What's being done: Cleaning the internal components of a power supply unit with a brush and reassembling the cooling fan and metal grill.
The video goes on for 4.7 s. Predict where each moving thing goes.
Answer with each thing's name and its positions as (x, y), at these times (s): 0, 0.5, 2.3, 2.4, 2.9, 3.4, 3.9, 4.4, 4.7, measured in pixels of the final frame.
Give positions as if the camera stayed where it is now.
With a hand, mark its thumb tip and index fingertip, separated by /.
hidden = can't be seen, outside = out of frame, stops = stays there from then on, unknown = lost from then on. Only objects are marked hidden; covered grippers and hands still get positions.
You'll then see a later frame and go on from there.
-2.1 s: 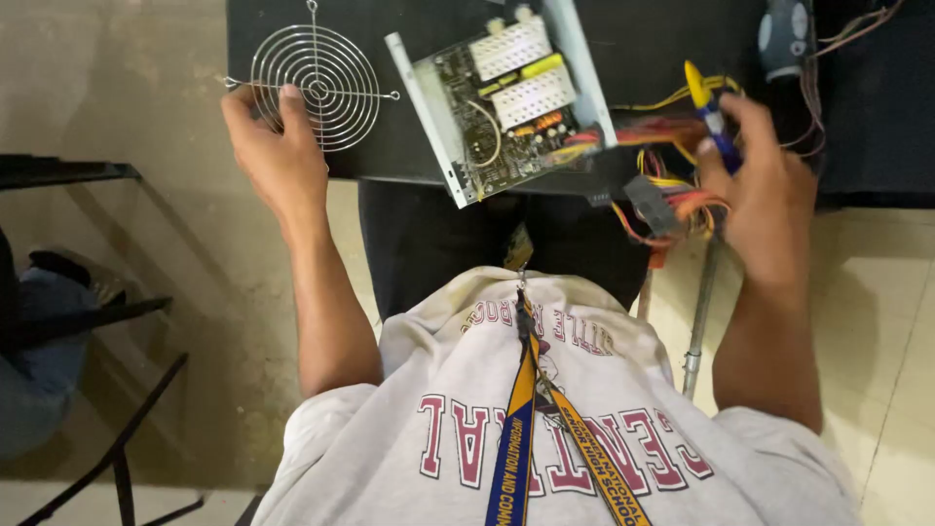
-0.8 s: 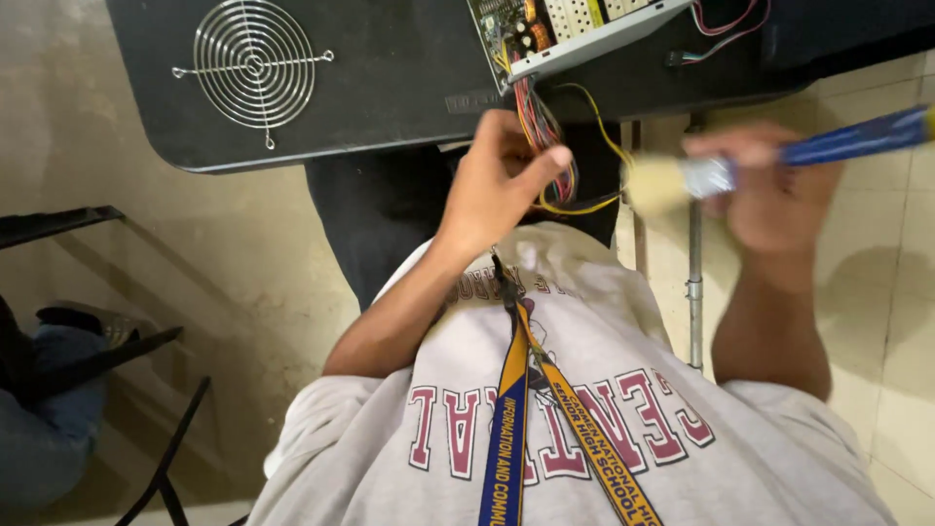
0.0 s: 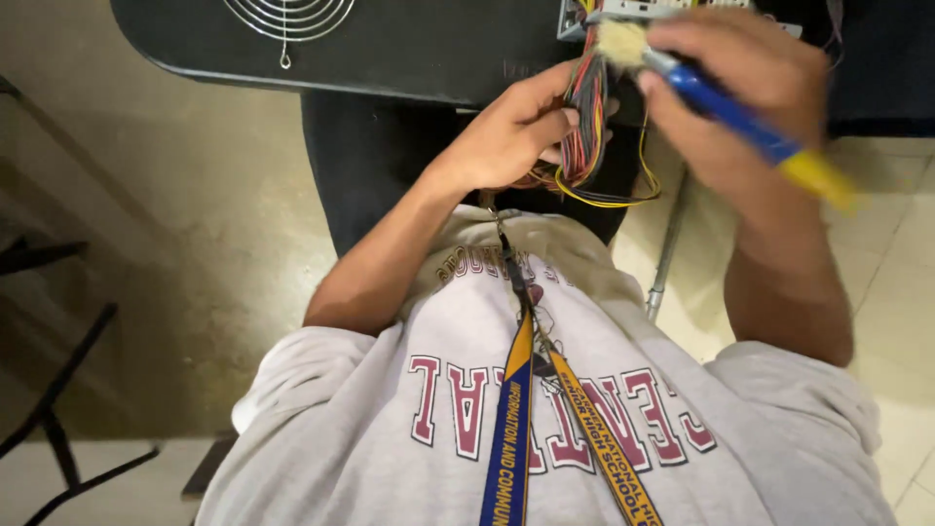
blue and yellow paintbrush: (723, 110) (690, 126) (699, 96) (748, 62) (725, 70) (652, 56) (675, 32) outside outside
open power supply unit with cables: (657, 12) outside (695, 11) (693, 3) outside outside outside outside outside
left hand: (571, 119)/(611, 80) (549, 142)/(607, 50) (561, 42)/(575, 46) (573, 52)/(596, 32) (591, 61)/(578, 40) (595, 58)/(560, 44) (586, 66)/(567, 39) (578, 24)/(562, 38) (581, 22)/(561, 39)
right hand: (641, 68)/(648, 37) (592, 118)/(578, 99) (607, 60)/(598, 59) (637, 51)/(637, 21) (628, 17)/outside (603, 17)/outside (592, 44)/(584, 18) outside outside

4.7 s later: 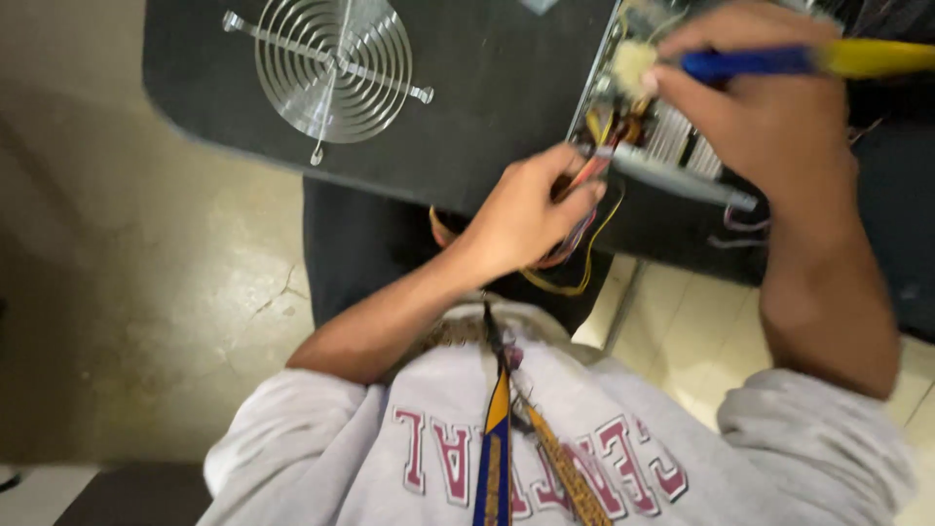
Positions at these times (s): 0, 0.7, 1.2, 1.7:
blue and yellow paintbrush: (767, 61) (788, 24) (753, 35) (824, 30)
open power supply unit with cables: (679, 117) (680, 89) (678, 90) (699, 89)
right hand: (646, 77)/(664, 73) (700, 45)/(728, 21) (675, 35)/(687, 29) (717, 25)/(701, 25)

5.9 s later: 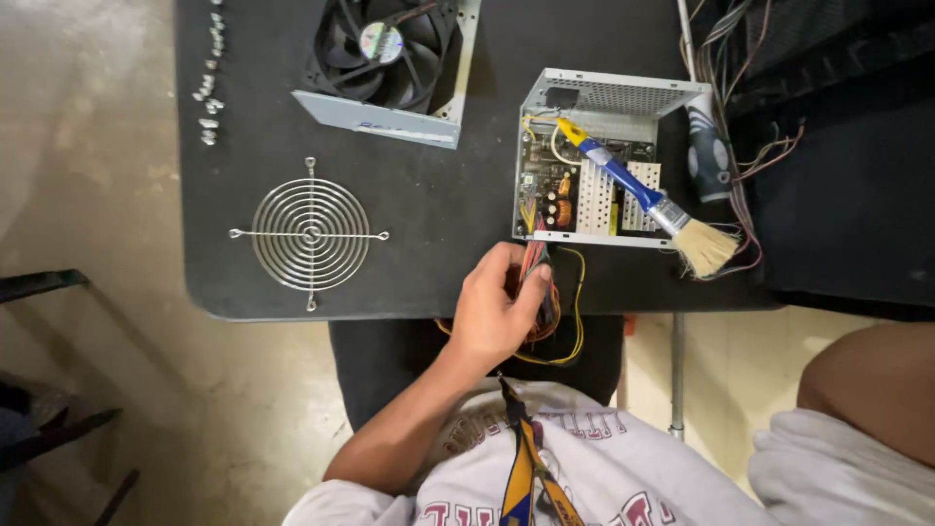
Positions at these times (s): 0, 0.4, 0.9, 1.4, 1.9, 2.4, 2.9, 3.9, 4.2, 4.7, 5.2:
blue and yellow paintbrush: (640, 193) (640, 193) (633, 157) (676, 118) (685, 176) (595, 333) (589, 338) (588, 331) (619, 351) (605, 317) (688, 329)
left hand: (542, 271)/(530, 268) (545, 278)/(530, 273) (541, 274)/(528, 275) (538, 279)/(523, 296) (545, 281)/(519, 295) (534, 301)/(540, 277) (525, 305)/(528, 272) (533, 296)/(542, 271) (527, 295)/(533, 275) (522, 300)/(535, 279) (520, 285)/(529, 266)
right hand: (872, 152)/(888, 79) (645, 180)/(653, 140) (608, 172)/(619, 156) (607, 109)/(653, 114) (623, 146)/(611, 173) (553, 320)/(551, 312) (545, 321)/(546, 315) (555, 337)/(549, 328) (567, 358)/(555, 346) (584, 296)/(584, 289) (602, 296)/(618, 285)

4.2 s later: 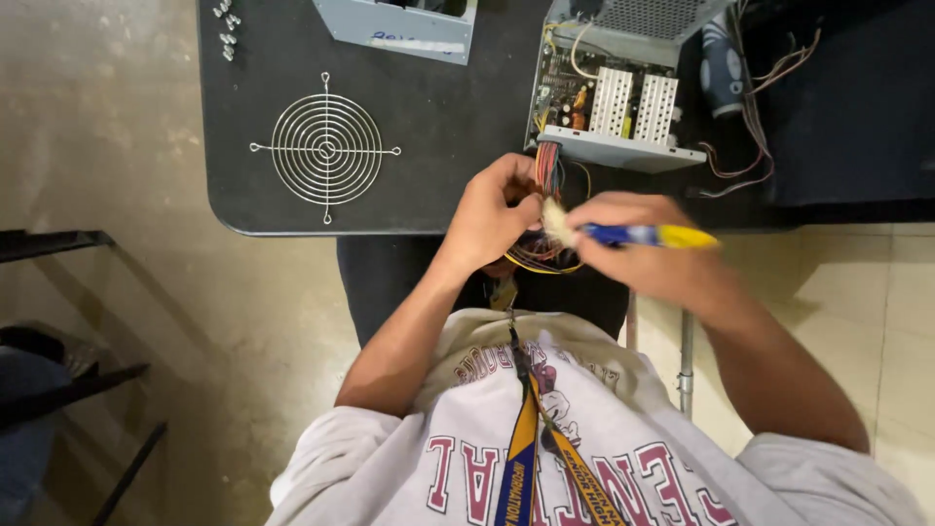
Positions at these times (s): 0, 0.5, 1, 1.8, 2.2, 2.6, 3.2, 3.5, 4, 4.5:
blue and yellow paintbrush: (628, 234) (616, 213) (697, 214) (657, 200) (654, 221) (605, 243) (627, 227) (634, 291) (595, 283) (584, 269)
open power supply unit with cables: (621, 80) (618, 90) (609, 86) (599, 97) (608, 98) (604, 92) (600, 96) (601, 99) (600, 110) (604, 109)
left hand: (538, 200)/(545, 181) (534, 206)/(546, 185) (532, 186)/(541, 164) (534, 200)/(511, 167) (535, 204)/(539, 188) (516, 194)/(519, 182) (513, 191)/(514, 182) (510, 173)/(510, 171) (504, 177)/(507, 172) (501, 166)/(505, 160)
right hand: (578, 241)/(566, 229) (595, 191)/(595, 184) (613, 184)/(629, 171) (580, 187)/(577, 166) (577, 205)/(571, 186) (551, 247)/(546, 240) (558, 201)/(556, 192) (559, 280)/(554, 270) (542, 265)/(532, 264) (543, 279)/(566, 292)

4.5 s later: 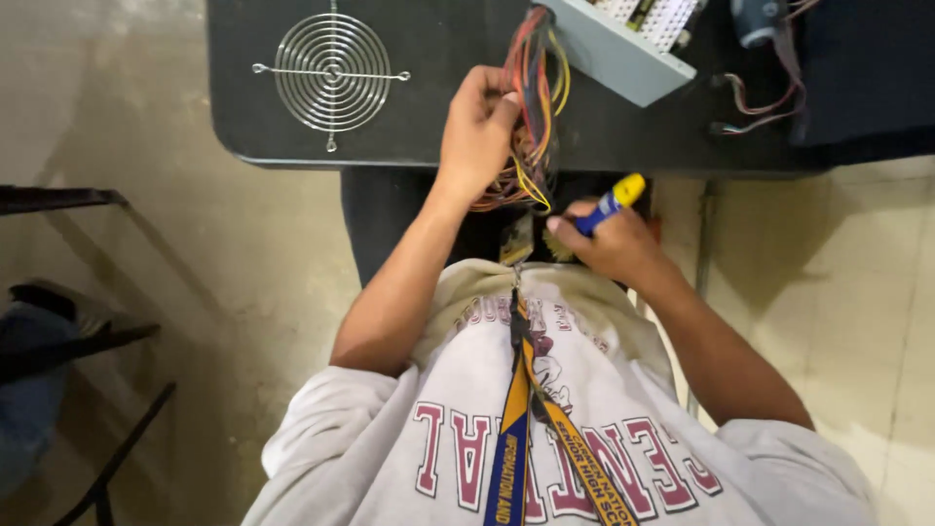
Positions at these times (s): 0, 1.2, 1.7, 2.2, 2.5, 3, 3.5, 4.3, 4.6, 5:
blue and yellow paintbrush: (596, 216) (701, 111) (627, 212) (638, 188) (608, 185) (635, 114) (657, 56) (598, 91) (717, 88) (602, 153)
open power supply unit with cables: (625, 29) (624, 46) (646, 19) (649, 16) (648, 11) outside outside outside stops
left hand: (514, 96)/(519, 89) (519, 128)/(504, 144) (504, 102)/(519, 125) (509, 110)/(526, 128) (507, 97)/(532, 101) (510, 101)/(536, 97) (509, 107)/(506, 141) (520, 117)/(535, 149) (526, 122)/(536, 155) (529, 125)/(535, 142)
right hand: (554, 225)/(576, 240) (697, 89)/(676, 87) (519, 209)/(515, 193) (522, 192)/(526, 168) (524, 210)/(526, 195) (534, 169)/(528, 156) (538, 105)/(530, 98) (523, 161)/(520, 153) (569, 140)/(554, 114) (551, 205)/(535, 189)

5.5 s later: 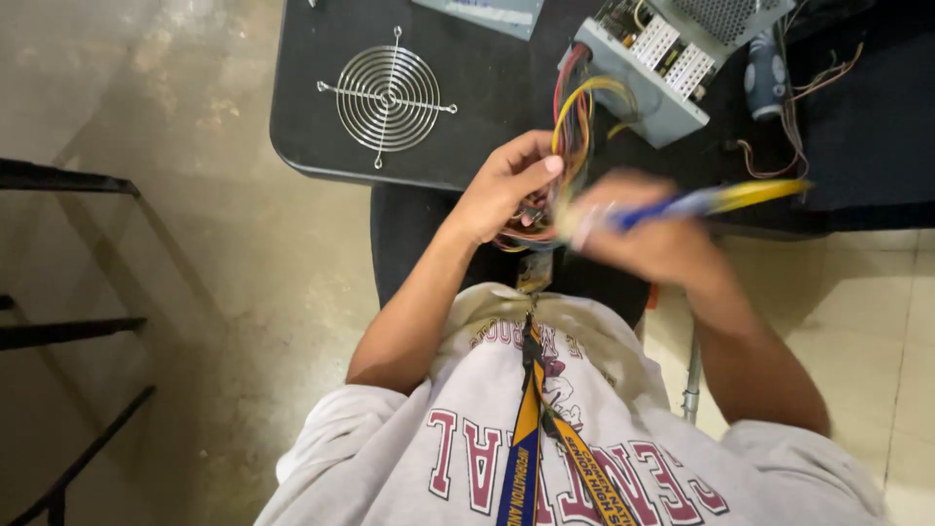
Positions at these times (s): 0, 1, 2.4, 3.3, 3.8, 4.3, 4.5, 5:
blue and yellow paintbrush: (679, 206) (781, 234) (586, 134) (603, 114) (678, 100) (892, 125) (873, 90) (714, 82)
open power supply unit with cables: (672, 56) (657, 52) (671, 36) (671, 36) (667, 28) (654, 61) (643, 103) (642, 102)
left hand: (559, 166)/(570, 150) (588, 171)/(574, 146) (557, 138)/(571, 127) (544, 153)/(567, 115) (550, 166)/(576, 112) (599, 149)/(598, 120) (590, 183)/(580, 159) (586, 179)/(598, 163)
right hand: (578, 234)/(574, 213) (689, 247)/(631, 226) (558, 118)/(552, 115) (574, 109)/(562, 99) (579, 161)/(584, 114) (849, 93)/(864, 95) (824, 70)/(819, 57) (704, 72)/(696, 69)

